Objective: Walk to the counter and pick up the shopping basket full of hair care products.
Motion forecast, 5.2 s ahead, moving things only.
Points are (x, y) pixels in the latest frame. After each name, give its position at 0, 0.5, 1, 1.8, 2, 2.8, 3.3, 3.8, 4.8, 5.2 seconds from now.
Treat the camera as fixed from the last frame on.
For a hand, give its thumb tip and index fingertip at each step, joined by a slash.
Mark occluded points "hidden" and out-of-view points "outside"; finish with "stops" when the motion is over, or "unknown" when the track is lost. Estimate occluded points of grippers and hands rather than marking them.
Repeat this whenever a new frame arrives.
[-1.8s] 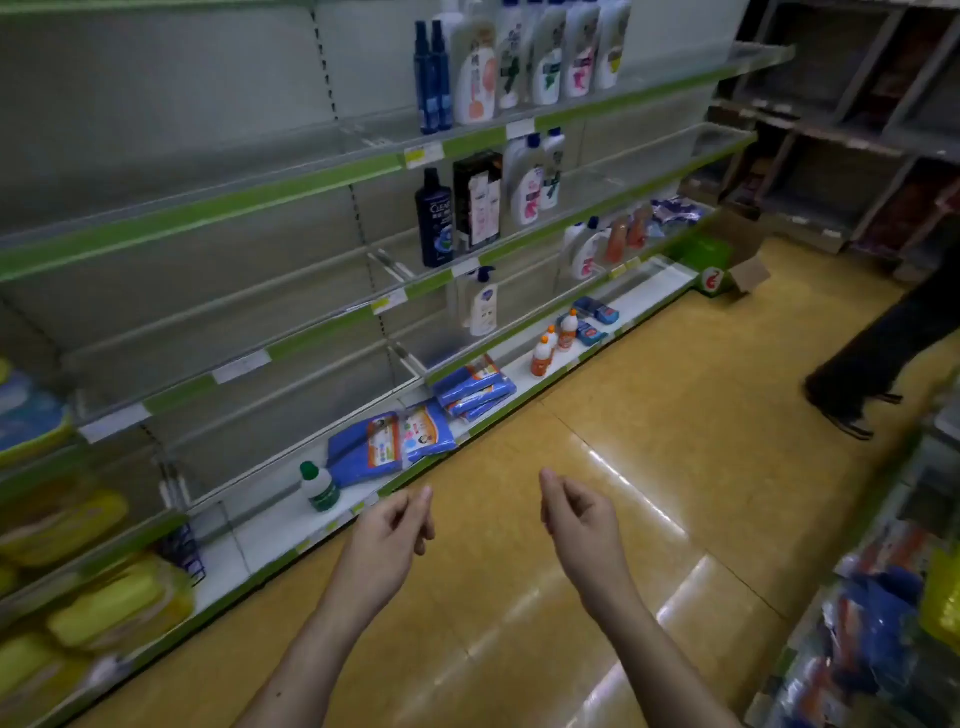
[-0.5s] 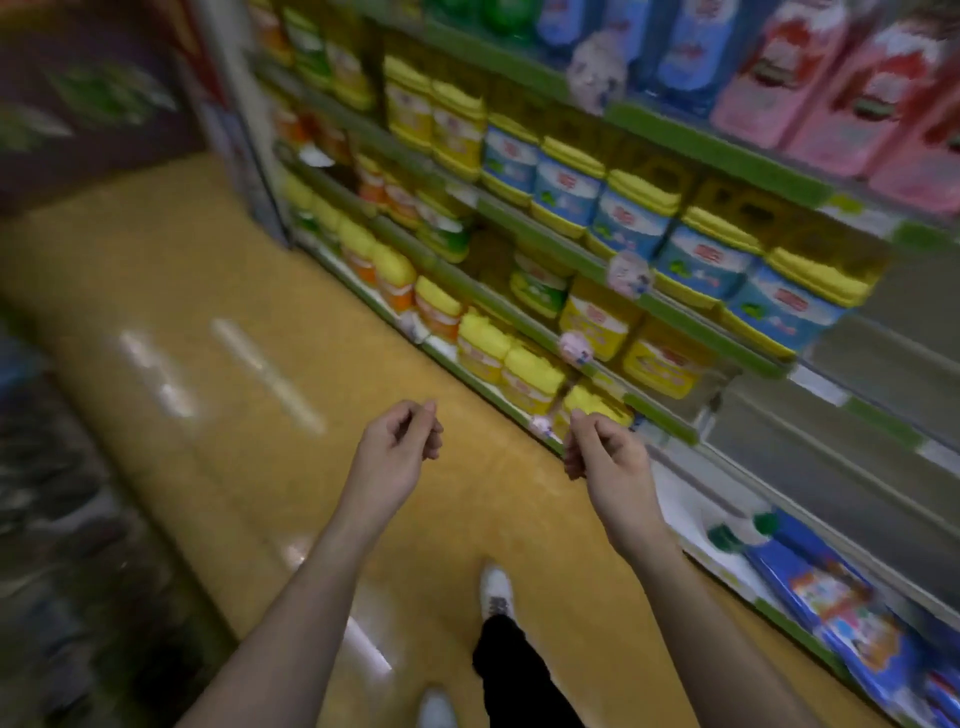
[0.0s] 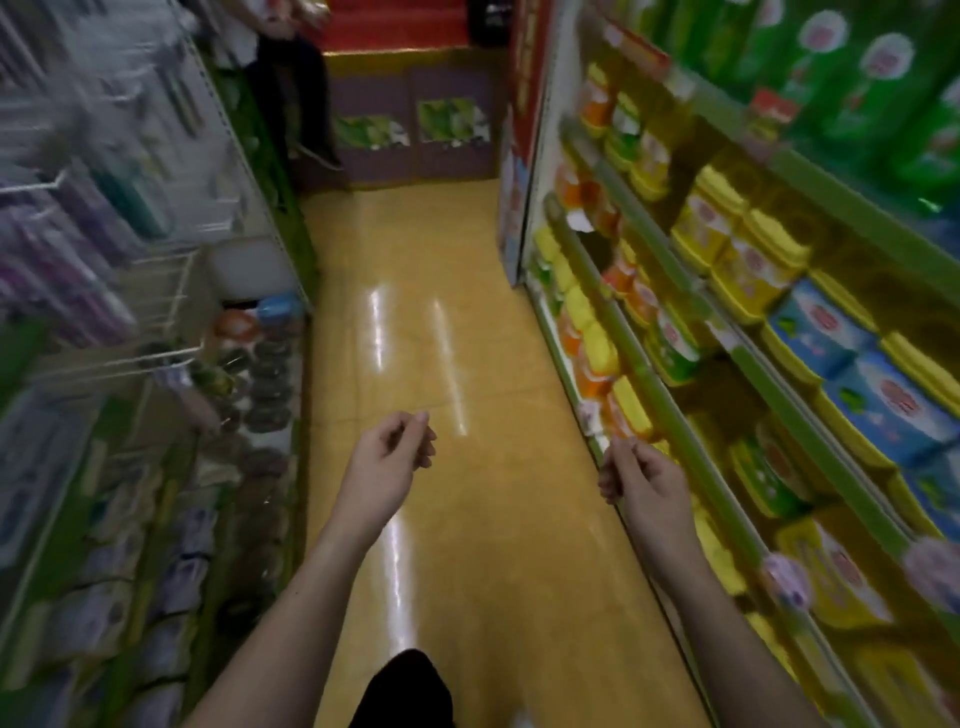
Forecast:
black plastic shopping basket: (489, 21) (489, 21) (489, 21) (489, 21) (489, 21) (489, 21) (507, 6) (515, 34) (510, 34) (490, 42)
white Head & Shoulders shampoo bottle: hidden hidden hidden hidden hidden hidden outside (498, 3) (477, 16) (458, 9)
white Head & Shoulders shampoo bottle: hidden hidden hidden hidden hidden hidden outside outside (503, 12) (475, 15)
dark blue Clear shampoo bottle: hidden hidden hidden hidden hidden hidden outside (506, 2) (489, 15) (466, 13)
white Head & Shoulders shampoo bottle: hidden hidden hidden hidden hidden hidden hidden outside (510, 13) (478, 18)
left hand: (421, 413)/(432, 443) (358, 250)/(367, 273) (375, 124)/(382, 143) (378, 22)/(382, 36) (388, 3)/(390, 17) outside outside outside unknown
right hand: (615, 436)/(599, 472) (503, 243)/(496, 266) (474, 127)/(468, 145) (443, 23)/(437, 32) (445, 6)/(439, 14) outside outside outside outside outside

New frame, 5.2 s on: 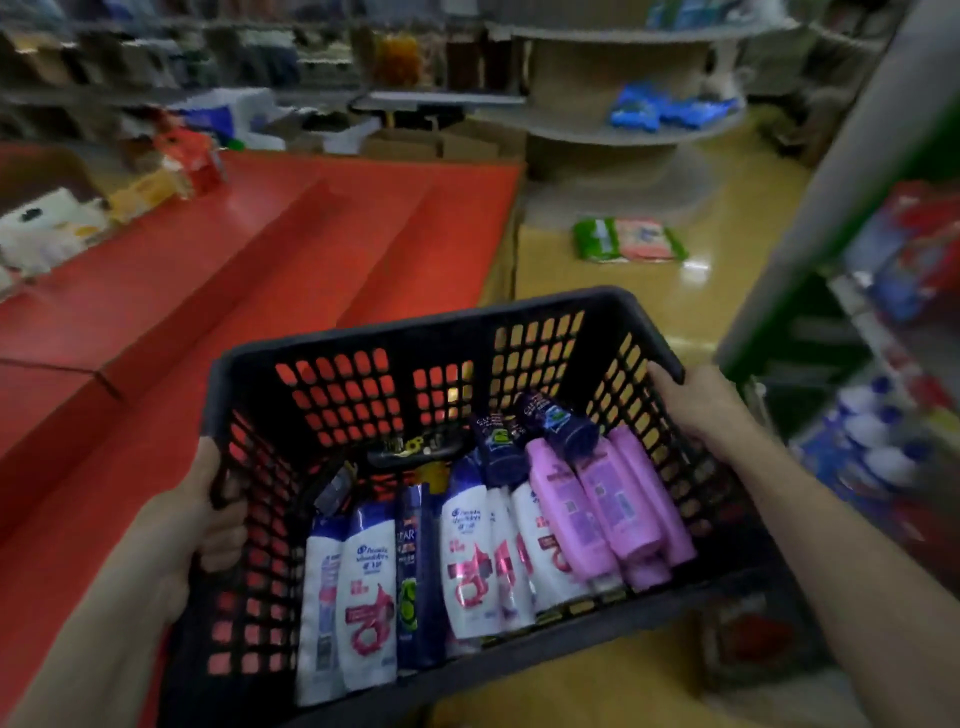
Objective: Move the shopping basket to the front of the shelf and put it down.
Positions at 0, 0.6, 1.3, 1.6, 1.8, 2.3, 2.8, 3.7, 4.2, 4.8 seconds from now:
black plastic shopping basket: (465, 518) outside outside outside outside outside hidden hidden hidden hidden
white Head & Shoulders shampoo bottle: (367, 597) outside outside outside outside outside hidden hidden hidden hidden
white Head & Shoulders shampoo bottle: (470, 552) outside outside outside outside outside hidden hidden hidden hidden
dark blue Clear shampoo bottle: (420, 578) outside outside outside outside outside outside hidden hidden hidden
white Head & Shoulders shampoo bottle: (510, 557) outside outside outside outside outside hidden hidden hidden hidden
right hand: (651, 365)/(664, 399) outside unknown

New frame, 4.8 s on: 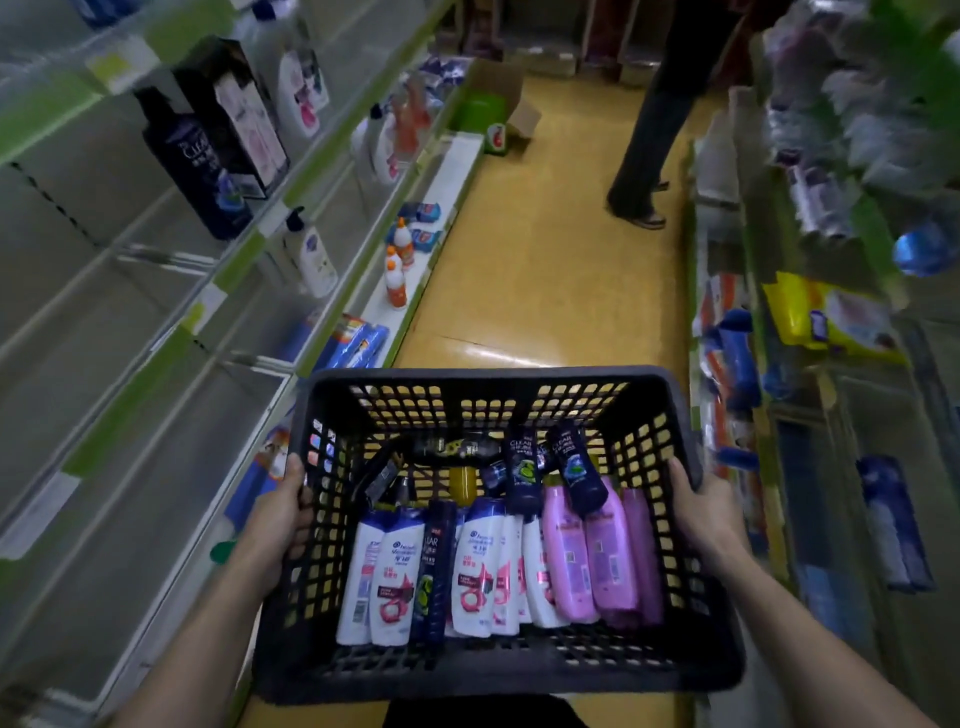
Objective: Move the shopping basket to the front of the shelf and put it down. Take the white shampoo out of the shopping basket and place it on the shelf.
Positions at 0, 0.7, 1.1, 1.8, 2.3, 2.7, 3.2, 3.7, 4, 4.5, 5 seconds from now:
black plastic shopping basket: (495, 533) (479, 360) (469, 378) (445, 411) (441, 411) stops
white Head & Shoulders shampoo bottle: (396, 578) (434, 402) (449, 415) (437, 442) (437, 446) (441, 463) (437, 467) (444, 471) (444, 470) (430, 449) (419, 429)
white Head & Shoulders shampoo bottle: (475, 567) (479, 394) (475, 400) (454, 426) (453, 429) (459, 439) (459, 449) (458, 439) (457, 428) (440, 401) (426, 379)
dark blue Clear shampoo bottle: (434, 573) (459, 421) (466, 428) (452, 451) (451, 453) (455, 466) stops
white Head & Shoulders shampoo bottle: (507, 572) (482, 335) (470, 355) (446, 391) (443, 397) (445, 408) stops
left hand: (297, 452)/(303, 500) (347, 375)/(364, 404) (379, 420)/(400, 443) (380, 461)/(402, 475) (386, 468)/(397, 486) (462, 466)/(462, 469) (447, 469)/(429, 473) (447, 472)/(439, 478) (447, 470)/(438, 476) (428, 450)/(422, 451) (418, 432)/(409, 429)
right hand: (672, 458)/(668, 492) (561, 295)/(573, 324) (507, 314)/(519, 329) (469, 350)/(481, 357) (470, 357)/(479, 348) (467, 441)/(466, 431) (455, 454)/(460, 443) (454, 439)/(454, 441) (452, 426)/(451, 430) (435, 396)/(434, 403) (423, 374)/(421, 382)

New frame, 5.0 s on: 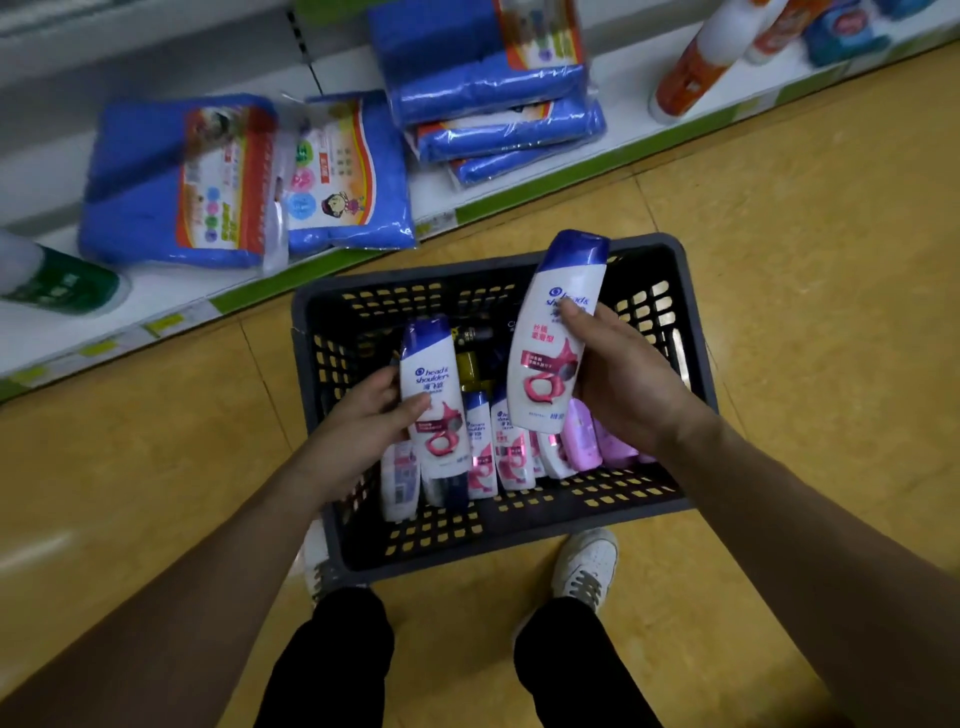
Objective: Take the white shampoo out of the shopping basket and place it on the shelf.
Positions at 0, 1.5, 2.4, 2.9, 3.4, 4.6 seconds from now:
dark blue Clear shampoo bottle: (456, 489) hidden hidden hidden hidden (456, 443)

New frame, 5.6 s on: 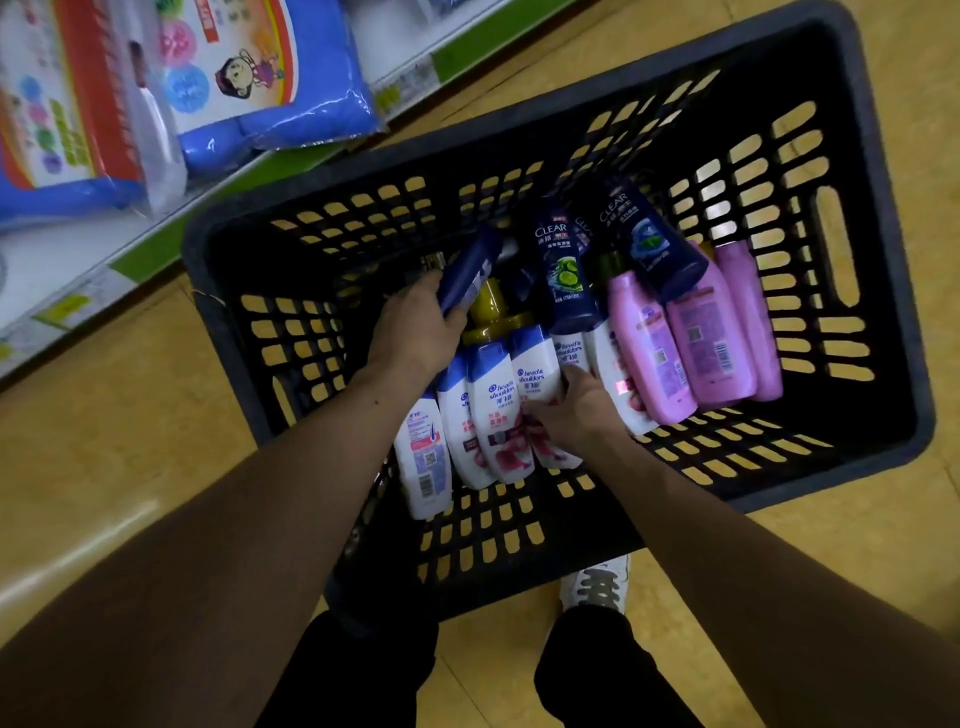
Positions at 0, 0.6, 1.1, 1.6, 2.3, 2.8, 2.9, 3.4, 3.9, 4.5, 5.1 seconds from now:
white Head & Shoulders shampoo bottle: (542, 393) (546, 395) (600, 353) (634, 341) hidden hidden hidden hidden hidden hidden hidden
white Head & Shoulders shampoo bottle: (498, 411) (500, 410) (528, 383) (523, 392) hidden hidden hidden hidden hidden hidden hidden
left hand: (462, 305)/(452, 282) (487, 416)/(473, 402) (546, 422)/(504, 400) (544, 395)/(505, 381) unknown
right hand: (521, 403)/(541, 379) (530, 403)/(542, 387) (596, 365)/(586, 343) (633, 354)/(619, 325) unknown

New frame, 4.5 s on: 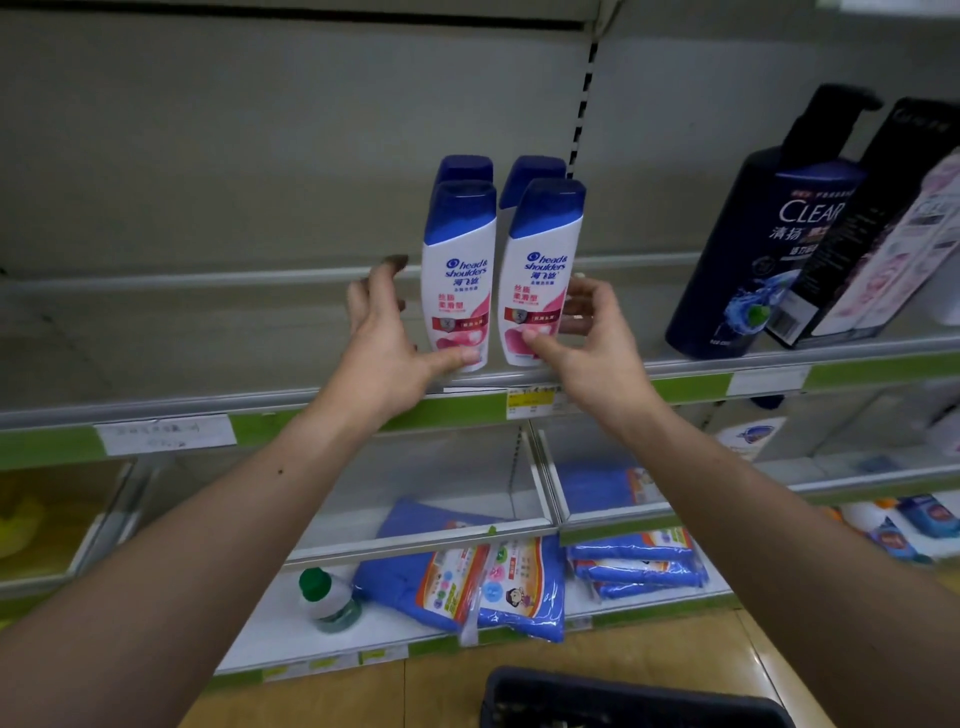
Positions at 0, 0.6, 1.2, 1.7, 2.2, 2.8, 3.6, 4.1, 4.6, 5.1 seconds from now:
white Head & Shoulders shampoo bottle: (528, 177) (528, 172) (526, 157) (534, 157) hidden hidden hidden hidden hidden hidden
white Head & Shoulders shampoo bottle: (538, 273) (535, 263) (537, 240) (527, 268) stops
white Head & Shoulders shampoo bottle: (459, 276) (464, 264) (472, 241) (463, 266) stops
white Head & Shoulders shampoo bottle: outside outside outside outside outside outside outside outside (674, 724) (734, 503)
left hand: (477, 350)/(409, 261) (480, 337)/(449, 256) (487, 309)/(457, 253) (461, 303)/(427, 267) (603, 571)/(614, 602) outside outside outside/(558, 726) (575, 648)/(573, 666) (710, 497)/(686, 493)
right hand: (516, 333)/(557, 283) (510, 335)/(518, 289) (512, 308)/(520, 260) (589, 311)/(592, 268) (697, 544)/(694, 584) outside outside outside (662, 695)/(665, 677) (764, 464)/(722, 462)

